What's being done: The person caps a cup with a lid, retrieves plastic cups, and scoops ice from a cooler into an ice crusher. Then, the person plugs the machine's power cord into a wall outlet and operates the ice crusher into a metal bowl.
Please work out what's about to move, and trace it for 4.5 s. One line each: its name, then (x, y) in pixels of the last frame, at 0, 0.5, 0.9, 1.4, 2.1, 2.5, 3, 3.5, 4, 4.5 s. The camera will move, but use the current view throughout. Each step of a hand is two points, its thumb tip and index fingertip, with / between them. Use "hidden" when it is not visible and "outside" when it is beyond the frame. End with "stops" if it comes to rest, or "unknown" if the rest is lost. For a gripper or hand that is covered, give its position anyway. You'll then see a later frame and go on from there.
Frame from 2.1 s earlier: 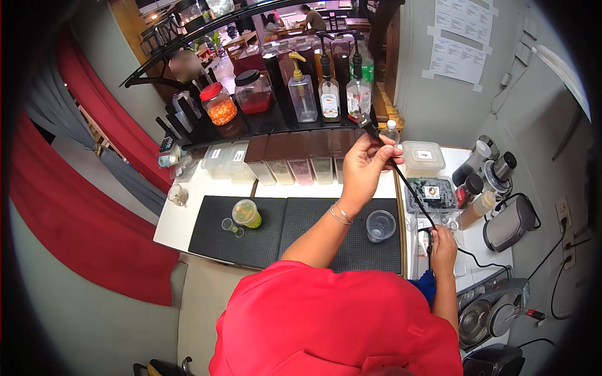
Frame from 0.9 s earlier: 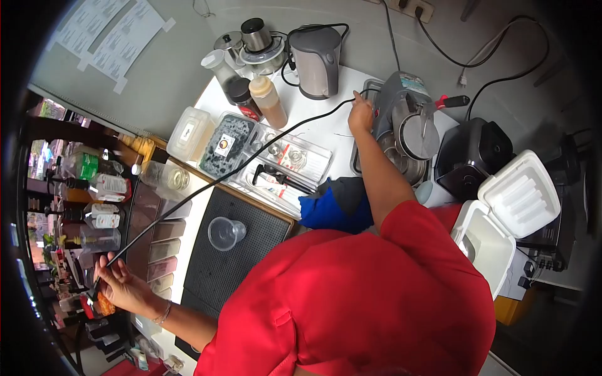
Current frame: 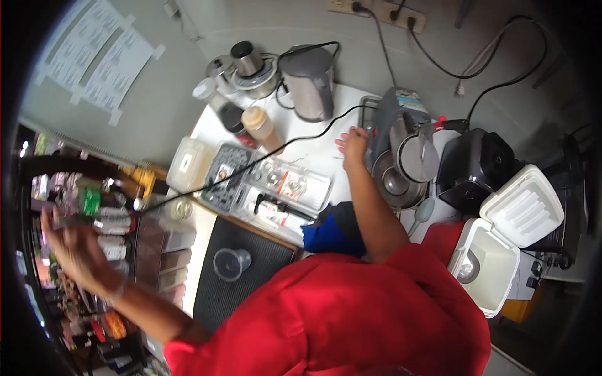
black power cord: (243, 169) (273, 161) (247, 107) (246, 102) (257, 126) stops
left hand: (57, 218)/(50, 203) (294, 11)/(288, 15) (331, 15)/(324, 15) (323, 14)/(322, 11) (368, 70)/(368, 69) (370, 145)/(375, 135) (368, 145)/(373, 133) (366, 146)/(371, 137) (372, 143)/(375, 134) (372, 163)/(373, 149)
right hand: (347, 129)/(354, 128) (390, 240)/(388, 229) (469, 305)/(469, 299) (464, 303)/(464, 298) (462, 301)/(463, 296) (462, 301)/(462, 297) (461, 300)/(462, 297) (460, 300)/(460, 296) (459, 301)/(459, 298) (488, 269)/(488, 263)

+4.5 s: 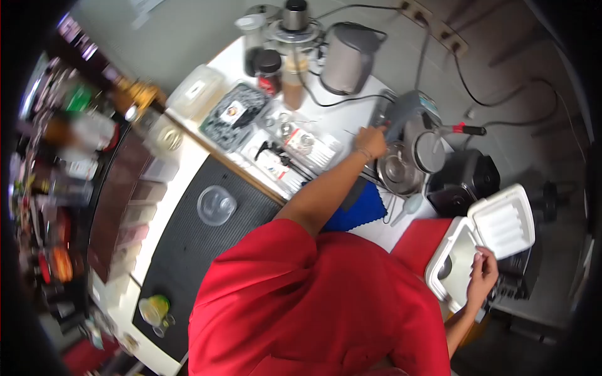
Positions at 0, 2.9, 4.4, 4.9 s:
left hand: (382, 143)/(385, 132) (241, 276)/(200, 273) (233, 274)/(197, 267) (233, 275)/(197, 267)
right hand: (476, 254)/(475, 250) (468, 120)/(471, 97) (361, 132)/(375, 122) (355, 133)/(374, 126)

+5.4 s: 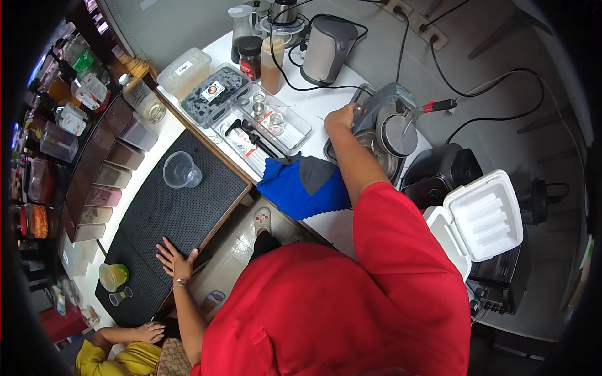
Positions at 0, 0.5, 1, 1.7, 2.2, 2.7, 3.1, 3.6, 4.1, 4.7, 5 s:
right hand: (336, 121)/(341, 119) (340, 118)/(345, 118) (348, 116)/(355, 112) (345, 116)/(352, 113) (346, 117)/(351, 109) (346, 119)/(352, 115) (348, 123)/(351, 119) (342, 120)/(347, 115) (350, 123)/(354, 115) (360, 37)/(354, 36) (374, 84)/(360, 91)

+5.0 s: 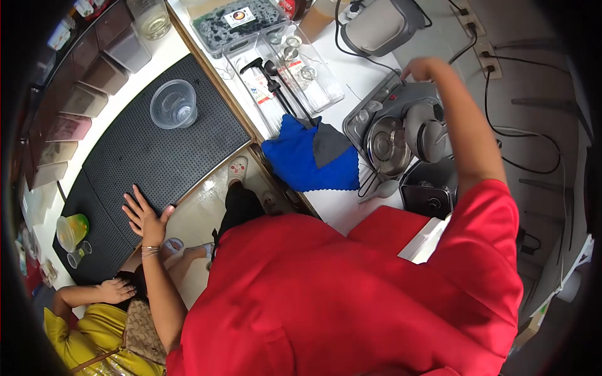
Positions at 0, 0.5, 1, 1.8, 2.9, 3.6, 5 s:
gray ice crusher with lever lid: (419, 118) (419, 118) (419, 118) (419, 118) (421, 130) (432, 138) (440, 142)
right hand: (423, 80)/(402, 79) (410, 98)/(393, 97) (407, 95)/(393, 96) (407, 84)/(404, 81) (497, 132)/(500, 126) (458, 169)/(464, 166) (460, 176)/(468, 175)

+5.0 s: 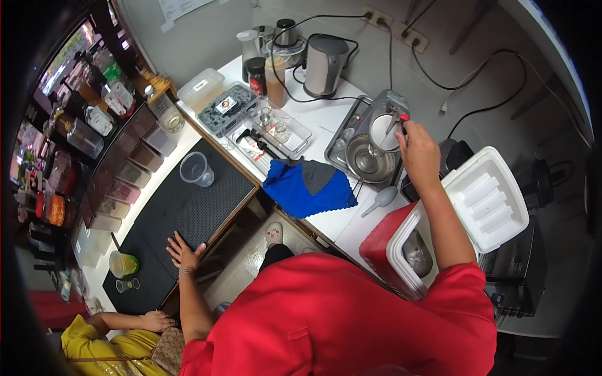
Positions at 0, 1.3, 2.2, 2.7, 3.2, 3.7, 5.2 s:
gray ice crusher with lever lid: (384, 124) (379, 118) (379, 118) (379, 118) (384, 126) (386, 121) (391, 107)
metal bowl: (370, 158) (370, 158) (352, 169) (303, 145) (285, 148) (276, 145) (268, 153)
long-handled wire whisk: (357, 189) (330, 178) (298, 125) (277, 115) (261, 119) (254, 119) (247, 135)
left hand: (207, 246)/(174, 232) (320, 185)/(322, 193) (291, 153)/(285, 155) (279, 144)/(272, 145) (263, 148)/(257, 151) (257, 147)/(252, 146) (255, 155)/(250, 153)
right hand: (399, 135)/(407, 129) (430, 158)/(421, 153) (349, 194)/(347, 193) (339, 163)/(329, 174) (346, 162)/(359, 165) (354, 161)/(366, 147) (370, 139)/(381, 132)

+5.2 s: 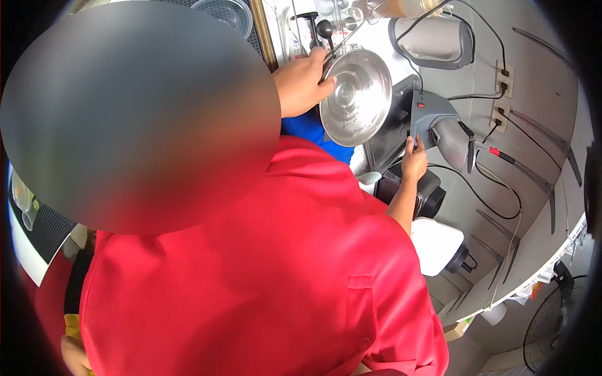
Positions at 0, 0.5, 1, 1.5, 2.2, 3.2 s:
gray ice crusher with lever lid: (440, 127) (438, 128) (432, 133) (426, 133) (428, 136) (435, 138)
metal bowl: (355, 97) (364, 117) (384, 129) (393, 120) (407, 129) (401, 148)
long-handled wire whisk: (342, 42) (363, 60) (376, 65) (374, 48) (398, 63) (407, 96)
left hand: (333, 80)/(320, 63) (347, 101)/(335, 84) (353, 104)/(340, 91) (353, 95)/(338, 78) (372, 103)/(359, 88) (384, 129)/(380, 115)
right hand: (410, 138)/(418, 137) (406, 138)/(415, 137) (386, 135)/(399, 132) (379, 132)/(391, 130) (379, 135)/(379, 135) (429, 223)/(432, 217)

